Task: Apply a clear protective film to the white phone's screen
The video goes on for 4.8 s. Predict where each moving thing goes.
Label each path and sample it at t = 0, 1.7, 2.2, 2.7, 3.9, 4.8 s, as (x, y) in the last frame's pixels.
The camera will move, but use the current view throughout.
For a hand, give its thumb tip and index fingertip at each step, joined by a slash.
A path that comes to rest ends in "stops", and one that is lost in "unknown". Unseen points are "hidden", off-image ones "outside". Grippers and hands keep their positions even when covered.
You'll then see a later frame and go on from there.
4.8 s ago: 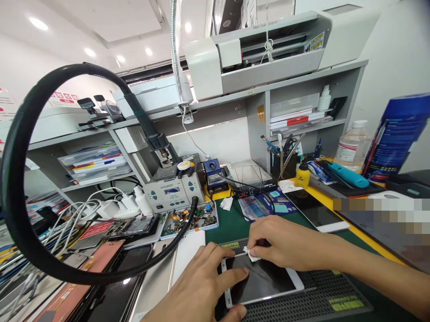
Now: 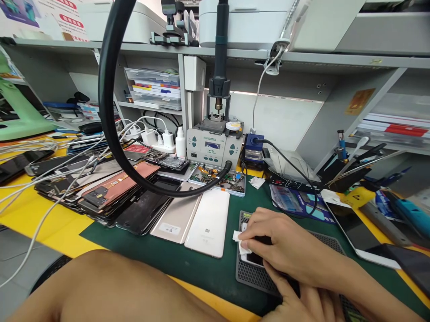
white smartphone: (263, 253) (261, 251) (260, 252) (262, 248) (271, 251) (280, 255)
white cleaning wipe: (241, 243) (237, 240) (241, 259) (241, 259) (271, 270) (369, 290)
left hand: (327, 312)/(333, 286) (324, 313)/(328, 286) (326, 321)/(323, 292) (277, 304)/(268, 299) (252, 238)/(265, 238) (248, 239)/(269, 237)
right hand: (242, 236)/(250, 255) (243, 235)/(248, 254) (250, 260)/(251, 269) (250, 266)/(252, 271) (284, 271)/(293, 286) (377, 292)/(376, 294)

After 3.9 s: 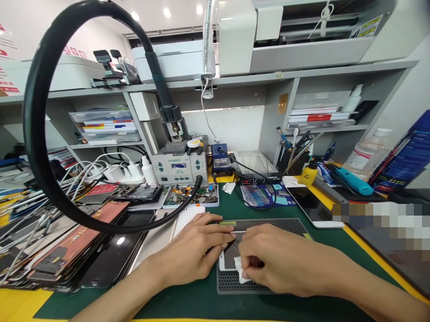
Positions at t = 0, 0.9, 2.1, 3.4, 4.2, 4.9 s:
white smartphone: (243, 251) (252, 251) stops
white cleaning wipe: (242, 270) (320, 254) hidden hidden (323, 251) (323, 251)
clear protective film: hidden (258, 250) (255, 250) (260, 226) (291, 154) (278, 161)
left hand: (225, 245)/(239, 240) (223, 247)/(242, 238) (233, 278)/(236, 241) (215, 238)/(217, 210) (203, 211)/(210, 196) (206, 223)/(211, 204)
right hand: (255, 266)/(262, 277) (327, 254)/(327, 256) (292, 282)/(257, 244) (291, 247)/(261, 217) (313, 160)/(307, 162) (289, 171)/(294, 172)

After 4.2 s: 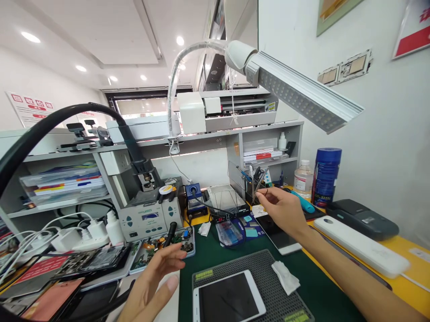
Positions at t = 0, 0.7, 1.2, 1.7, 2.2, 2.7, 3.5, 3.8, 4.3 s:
white smartphone: (228, 300) (228, 300) (228, 300) (228, 300) (228, 300) (228, 300) (227, 302) (224, 303) (212, 272)
clear protective film: (246, 191) (242, 194) (241, 194) (239, 195) (239, 197) (239, 202) hidden hidden hidden
left hand: (171, 268)/(180, 246) (175, 282)/(183, 255) (180, 286)/(186, 258) (184, 291)/(187, 259) (189, 299)/(193, 264) (184, 301)/(189, 270) outside/(204, 274) outside/(202, 269) (203, 275)/(194, 238)
right hand: (260, 194)/(258, 196) (253, 202)/(257, 202) (251, 206)/(255, 203) (250, 208)/(253, 203) (250, 209)/(252, 204) (254, 216)/(255, 210) (240, 304)/(222, 248) outside/(216, 265) (223, 321)/(213, 279)

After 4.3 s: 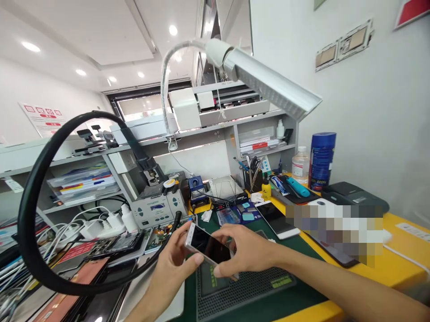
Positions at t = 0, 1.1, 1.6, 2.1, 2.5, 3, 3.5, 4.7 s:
white smartphone: (209, 246) (196, 235) (204, 241) (207, 248) (210, 255) (207, 249) (207, 249) (220, 278)
white cleaning wipe: hidden (266, 252) (210, 251) (212, 235) (234, 200) (221, 236) (223, 241) (227, 244)
left hand: (200, 247)/(194, 221) (189, 221)/(206, 219) (202, 227)/(208, 231) unknown
right hand: (216, 279)/(210, 251) (264, 248)/(263, 241) (212, 243)/(210, 246) (213, 232)/(213, 236) (234, 194)/(238, 200) (220, 230)/(219, 233) (219, 235)/(222, 240) (226, 238)/(227, 244)

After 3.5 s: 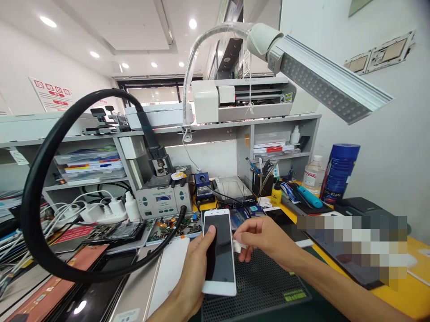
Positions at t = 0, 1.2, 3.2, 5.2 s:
white smartphone: (218, 251) (226, 283) stops
white cleaning wipe: (238, 245) (241, 248) (263, 202) (247, 220)
left hand: (220, 224)/(226, 233) (220, 257)/(206, 274) unknown
right hand: (234, 238)/(235, 243) (240, 242)/(240, 248) (261, 197)/(261, 192) (247, 221)/(244, 220)

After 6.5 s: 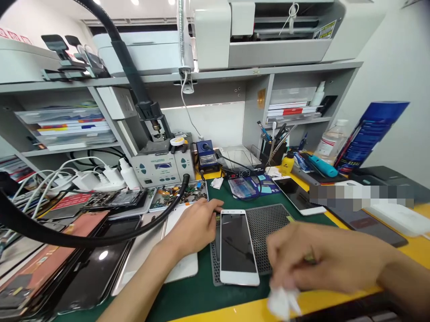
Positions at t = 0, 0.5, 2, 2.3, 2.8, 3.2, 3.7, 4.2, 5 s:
white cleaning wipe: (283, 301) (240, 213) (224, 272) (247, 267) (235, 215) (218, 214) (234, 269) (295, 241) (285, 233)
left hand: (212, 217)/(224, 205) (210, 218)/(224, 204) (207, 219)/(223, 206) (207, 218)/(224, 208) (207, 218)/(223, 205) (205, 216)/(219, 201) (207, 220)/(222, 205) (209, 221)/(226, 204) (204, 210)/(213, 203)
right hand: (282, 284)/(269, 294) (248, 216)/(239, 218) (255, 310)/(224, 288) (275, 299)/(246, 280) (248, 236)/(232, 220) (228, 236)/(213, 222) (255, 303)/(229, 282) (285, 253)/(269, 229) (251, 289)/(243, 224)

